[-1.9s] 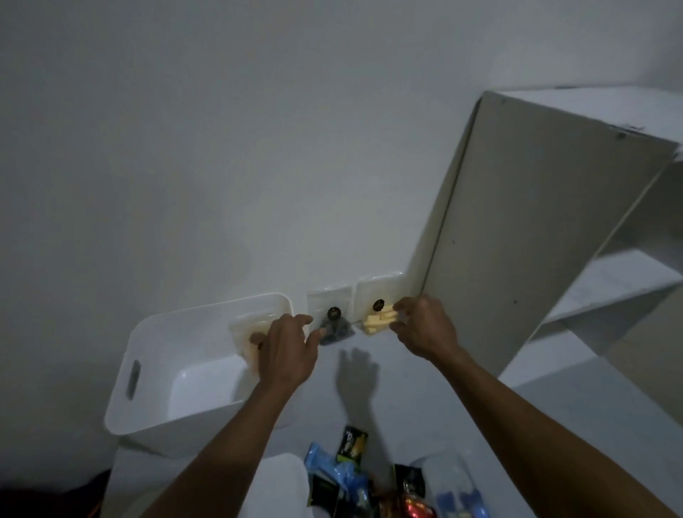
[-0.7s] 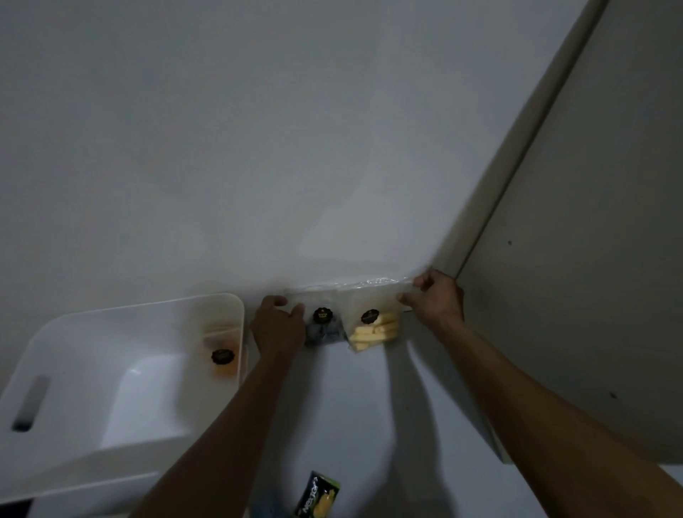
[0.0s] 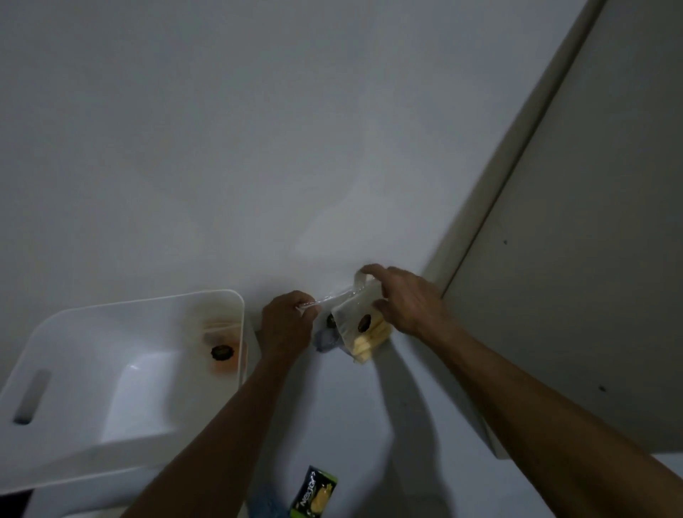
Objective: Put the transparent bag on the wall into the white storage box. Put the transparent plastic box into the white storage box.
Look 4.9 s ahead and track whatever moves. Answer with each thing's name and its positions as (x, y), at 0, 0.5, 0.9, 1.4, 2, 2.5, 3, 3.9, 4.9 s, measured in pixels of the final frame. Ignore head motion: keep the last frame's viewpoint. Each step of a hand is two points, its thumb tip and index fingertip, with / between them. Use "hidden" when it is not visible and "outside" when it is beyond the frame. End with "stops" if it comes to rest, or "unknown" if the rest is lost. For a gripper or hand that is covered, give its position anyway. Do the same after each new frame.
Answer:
clear bag of yellow snacks: (364, 324) (372, 329) (380, 322) (270, 425) (55, 435) (178, 403) (195, 395) (205, 391) (205, 391)
clear bag of dark snacks: (326, 325) (334, 329) (312, 331) (64, 389) (59, 374) (164, 368) (191, 358) (160, 376) hidden
left hand: (318, 307)/(316, 308) (325, 309)/(321, 313) (300, 290)/(297, 292) outside/(3, 279) (29, 323)/(38, 318) (151, 338)/(151, 333) (179, 340)/(178, 337) (133, 344)/(131, 329) outside
right hand: (377, 301)/(364, 271) (381, 299)/(383, 293) (393, 283)/(398, 281) (305, 325)/(320, 310) (55, 370)/(69, 350) (182, 365)/(192, 358) (195, 352)/(204, 358) (180, 367)/(201, 338) outside

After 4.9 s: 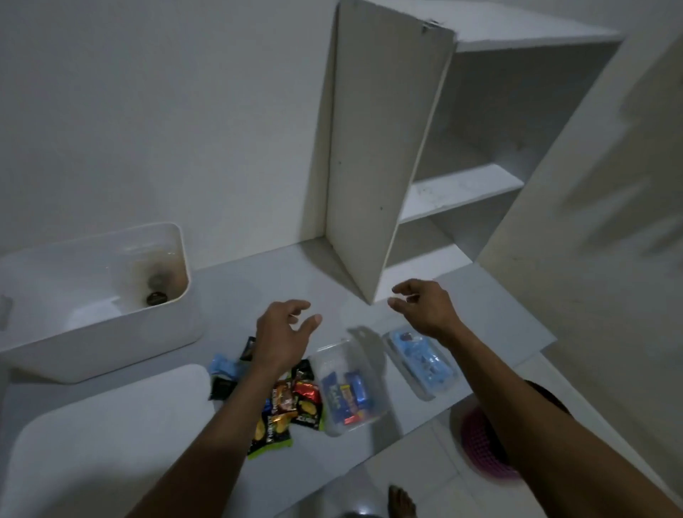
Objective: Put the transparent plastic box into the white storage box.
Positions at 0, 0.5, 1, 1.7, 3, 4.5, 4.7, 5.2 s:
clear plastic box of light blue packets: (420, 360) (401, 367) (386, 359) (337, 375) (285, 338) (93, 306) (99, 309) (98, 311)
clear plastic box of dark blue bars: (346, 390) (346, 390) (346, 390) (346, 390) (310, 379) (87, 336) (94, 342) (100, 345)
left hand: (318, 317)/(309, 306) (433, 359)/(412, 346) (429, 359)/(403, 341) (359, 392)/(349, 373) (308, 348)/(260, 331) (46, 300)/(30, 286) (56, 306)/(37, 288) (64, 312)/(44, 294)
right hand: (391, 300)/(394, 292) (443, 344)/(443, 328) (434, 348)/(433, 328) (369, 377)/(373, 353) (319, 338)/(328, 299) (65, 289)/(86, 269) (71, 301)/(96, 278) (78, 311)/(103, 278)

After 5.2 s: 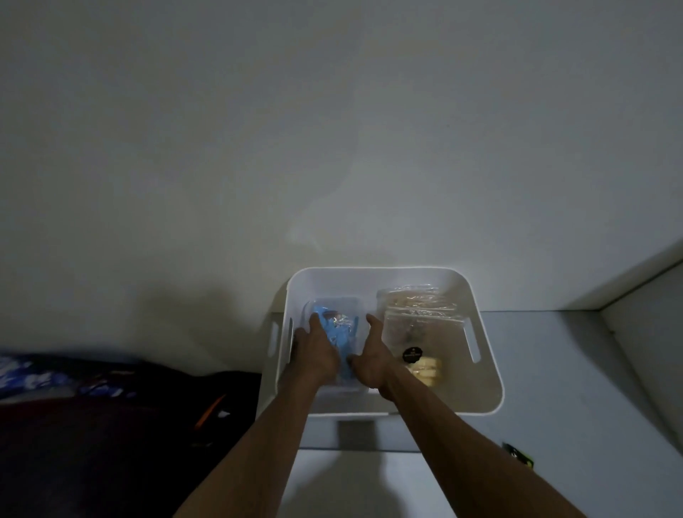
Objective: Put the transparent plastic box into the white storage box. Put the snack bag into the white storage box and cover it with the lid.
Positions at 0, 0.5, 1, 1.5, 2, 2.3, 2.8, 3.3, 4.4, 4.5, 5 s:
bunch of black and green snack packets: outside outside outside outside outside outside outside (515, 487) hidden hidden (409, 365)
bunch of red, gold and black snack packets: outside outside outside outside outside (564, 509) (567, 508) (585, 457) (429, 376) stops
left hand: (331, 347)/(311, 315) (343, 338)/(328, 306) (490, 471)/(465, 434) outside outside outside/(526, 499) outside/(540, 515) (602, 510)/(555, 470) (435, 328)/(417, 326) (459, 338)/(435, 329) (549, 507)/(517, 469)
right hand: (350, 357)/(370, 316) (357, 372)/(367, 335) (631, 500)/(622, 455) outside outside outside/(583, 501) outside/(601, 511) (632, 494)/(632, 445) (481, 343)/(474, 319) (515, 350)/(506, 321) (587, 502)/(566, 456)

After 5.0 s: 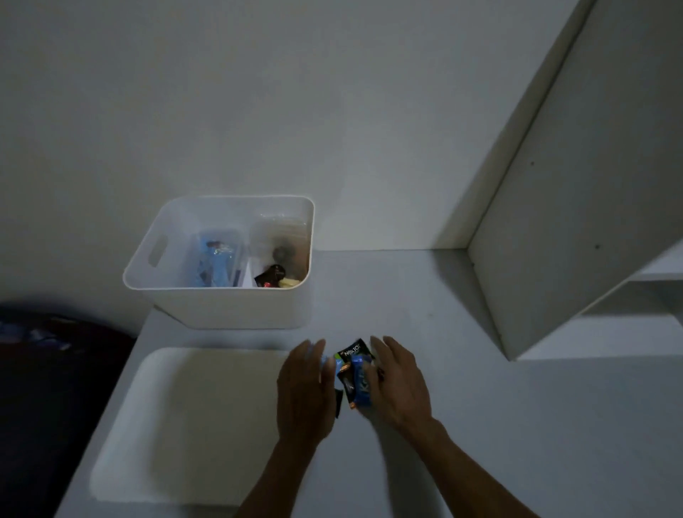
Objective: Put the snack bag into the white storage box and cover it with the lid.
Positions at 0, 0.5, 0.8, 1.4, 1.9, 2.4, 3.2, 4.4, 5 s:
bunch of light blue and brown snack packets: (326, 368) (331, 367) (340, 360) (351, 355) (362, 365) (358, 354) (229, 222) hidden hidden
bunch of black-green and blue snack packets: (359, 368) (369, 361) (377, 344) (385, 332) (390, 336) (402, 343) (281, 230) (261, 271) (261, 271)
left hand: (329, 359)/(324, 343) (356, 376)/(343, 365) (350, 358)/(342, 349) (367, 354)/(352, 344) (374, 356)/(355, 360) (361, 337)/(351, 355) (229, 199)/(228, 221) (123, 431)/(115, 415) (145, 427)/(128, 403)
right hand: (367, 359)/(374, 337) (371, 363)/(368, 351) (376, 349)/(379, 329) (381, 335)/(390, 322) (389, 340)/(397, 336) (399, 344)/(404, 331) (253, 214)/(260, 219) (252, 430)/(287, 401) (242, 425)/(284, 403)

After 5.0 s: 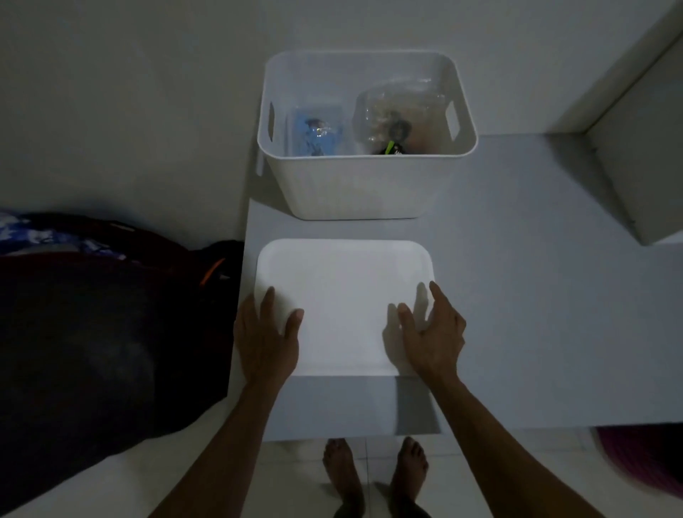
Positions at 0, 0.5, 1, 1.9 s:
white storage box lid: (345, 307) (338, 325) (381, 211) (363, 98)
left hand: (296, 310)/(267, 290) (299, 338)/(254, 313) (314, 229)/(233, 180) (334, 102)/(268, 84)
right hand: (402, 305)/(435, 286) (404, 332)/(439, 299) (486, 246)/(550, 186) (427, 94)/(467, 77)

